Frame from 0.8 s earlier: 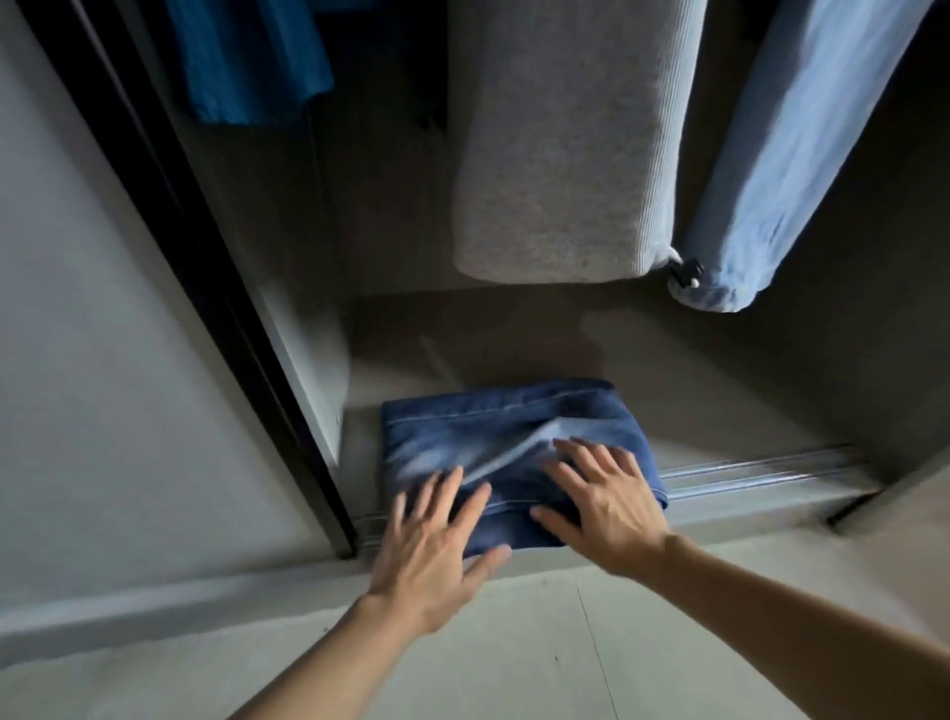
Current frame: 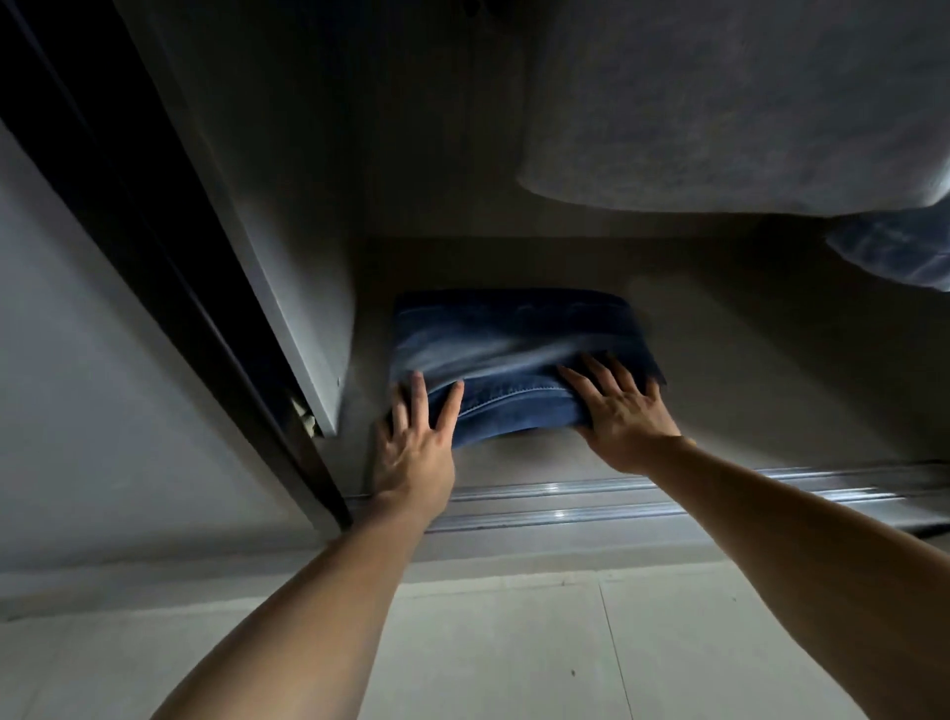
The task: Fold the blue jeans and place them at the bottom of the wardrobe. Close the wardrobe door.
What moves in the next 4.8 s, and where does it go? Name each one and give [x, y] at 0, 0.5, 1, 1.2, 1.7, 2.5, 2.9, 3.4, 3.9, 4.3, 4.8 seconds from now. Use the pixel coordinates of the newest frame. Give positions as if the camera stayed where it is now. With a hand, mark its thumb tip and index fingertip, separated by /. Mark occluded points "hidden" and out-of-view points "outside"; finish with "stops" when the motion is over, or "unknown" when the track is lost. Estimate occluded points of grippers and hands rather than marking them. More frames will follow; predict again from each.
folded blue jeans: [517, 361] [488, 316] [488, 316] [488, 316] [488, 316] hidden hidden hidden hidden hidden hidden
left hand: [432, 448]/[454, 375] [406, 619]/[411, 603] unknown
right hand: [566, 415]/[564, 363] [622, 562]/[611, 516] unknown

